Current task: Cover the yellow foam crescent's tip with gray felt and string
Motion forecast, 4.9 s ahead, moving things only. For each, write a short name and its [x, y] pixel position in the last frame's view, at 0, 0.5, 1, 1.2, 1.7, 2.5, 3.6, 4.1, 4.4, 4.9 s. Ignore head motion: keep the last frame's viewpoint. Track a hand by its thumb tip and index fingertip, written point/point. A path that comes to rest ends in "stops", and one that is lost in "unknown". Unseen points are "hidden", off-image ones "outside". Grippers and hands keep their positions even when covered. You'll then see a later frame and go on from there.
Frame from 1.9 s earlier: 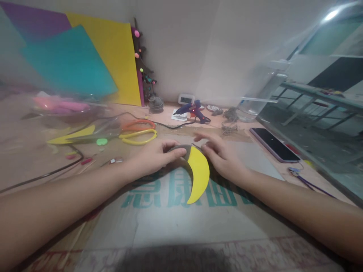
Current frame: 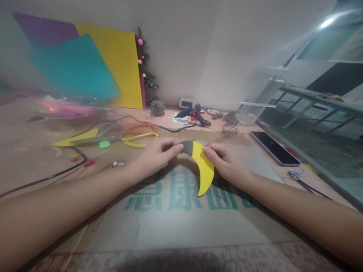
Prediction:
yellow foam crescent with gray felt tip: [204, 163] [205, 174] [201, 169] [199, 157] [197, 149] [195, 156] [185, 154] [156, 185] [102, 226] [195, 173]
thin gray string: [205, 144] [205, 146] [201, 142] [199, 140] [193, 146] [197, 147] [201, 142] [199, 142] [192, 150] [197, 163]
left hand: [185, 146]/[177, 156] [187, 154]/[182, 162] [184, 149]/[183, 155] [179, 142]/[180, 140] [170, 137]/[173, 135] [175, 146]/[178, 135] [173, 134]/[176, 144] [165, 112]/[141, 137] [143, 121]/[111, 139] [187, 155]/[177, 163]
right hand: [203, 148]/[207, 160] [199, 154]/[196, 155] [200, 156]/[189, 156] [209, 145]/[202, 135] [211, 147]/[209, 141] [201, 160]/[203, 168] [226, 136]/[224, 144] [247, 135]/[256, 143] [256, 138]/[262, 142] [239, 128]/[240, 131]

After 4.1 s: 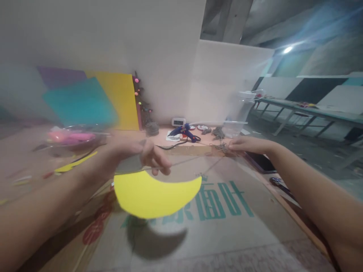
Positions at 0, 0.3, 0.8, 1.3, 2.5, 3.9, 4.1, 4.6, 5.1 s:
yellow foam crescent with gray felt tip: [147, 196] [111, 223] [185, 186] [186, 186] [181, 178] [180, 181] [178, 168] [178, 163] [179, 164]
blue hot glue gun: [181, 131] [181, 131] [181, 131] [180, 131] [205, 141] [230, 133] [226, 134] [203, 165] [198, 172]
thin gray string: [190, 156] [185, 165] [187, 177] [187, 176] [182, 170] [182, 179] [180, 174] [183, 170] [190, 178]
left hand: [153, 141]/[137, 160] [137, 153]/[115, 164] [177, 170]/[169, 178] [176, 166]/[166, 178] [172, 163]/[164, 174] [170, 164]/[160, 173] [166, 156]/[159, 167] stops
right hand: [228, 148]/[238, 154] [238, 150]/[245, 153] [222, 142]/[224, 144] [188, 135]/[189, 130] [204, 149]/[205, 154] [219, 138]/[221, 142] [217, 141]/[217, 144] [198, 171]/[200, 173] [193, 179]/[200, 179]

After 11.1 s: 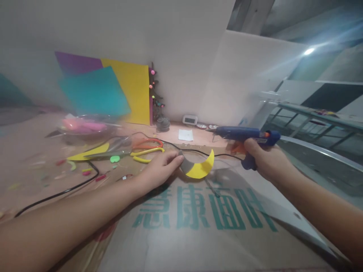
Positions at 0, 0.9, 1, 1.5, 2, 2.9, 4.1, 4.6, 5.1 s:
yellow foam crescent with gray felt tip: [198, 171] [198, 167] [198, 160] [185, 131] [164, 102] [197, 140] [203, 170] [208, 178] [209, 176]
blue hot glue gun: [247, 137] [197, 129] [198, 129] stops
thin gray string: [208, 184] [206, 180] [203, 177] [190, 165] [211, 154] [193, 170] [204, 170] stops
left hand: [185, 157]/[176, 169] [184, 155]/[176, 167] [183, 153]/[176, 164] [175, 140]/[176, 145] [154, 119]/[163, 120] [187, 151]/[184, 156] [192, 165]/[191, 154] [193, 169]/[194, 171] [196, 181]/[196, 168]
right hand: [241, 138]/[230, 147] [199, 134]/[201, 135] [207, 131]/[206, 131] [202, 164]/[196, 149] [219, 161]/[219, 171] [195, 176]/[198, 185] [210, 165]/[209, 168] [210, 167]/[212, 172] [210, 165]/[211, 169]

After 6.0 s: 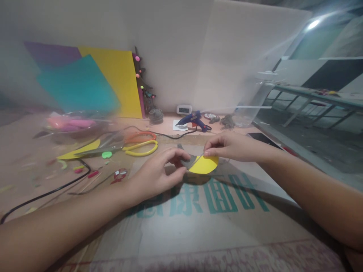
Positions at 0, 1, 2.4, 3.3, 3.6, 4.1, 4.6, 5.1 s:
yellow foam crescent with gray felt tip: [202, 165] [204, 172] [193, 149] [197, 154] [197, 154] [199, 147] [197, 150] [197, 152]
thin gray string: [196, 161] [198, 152] [181, 150] [187, 154] [187, 154] [186, 153] [184, 160] [183, 159]
left hand: [183, 169]/[187, 161] [187, 159]/[180, 168] [178, 146]/[172, 155] [183, 163]/[183, 147] [181, 162]/[183, 148] [182, 161]/[182, 148] [184, 164]/[179, 162] [185, 164]/[181, 169]
right hand: [203, 154]/[205, 159] [203, 141]/[200, 141] [203, 142]/[197, 146] [197, 144]/[197, 152] [197, 144]/[197, 153] [193, 150]/[196, 158] [191, 156]/[193, 162] [189, 165]/[193, 173]

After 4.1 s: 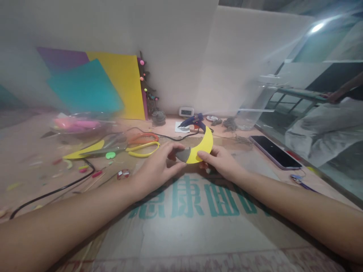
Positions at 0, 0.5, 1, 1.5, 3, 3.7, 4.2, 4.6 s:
left hand: [184, 163]/[184, 149] [187, 165]/[181, 164] [187, 166]/[183, 171] [185, 163]/[183, 165] [187, 165]/[186, 166] [186, 162]/[184, 164] [184, 157]/[182, 162] [183, 153]/[178, 161]
right hand: [195, 152]/[198, 160] [193, 158]/[195, 164] [191, 167]/[195, 175] [192, 162]/[199, 172] [192, 164]/[194, 171] [192, 160]/[197, 168] [195, 153]/[199, 162] [195, 153]/[196, 157]

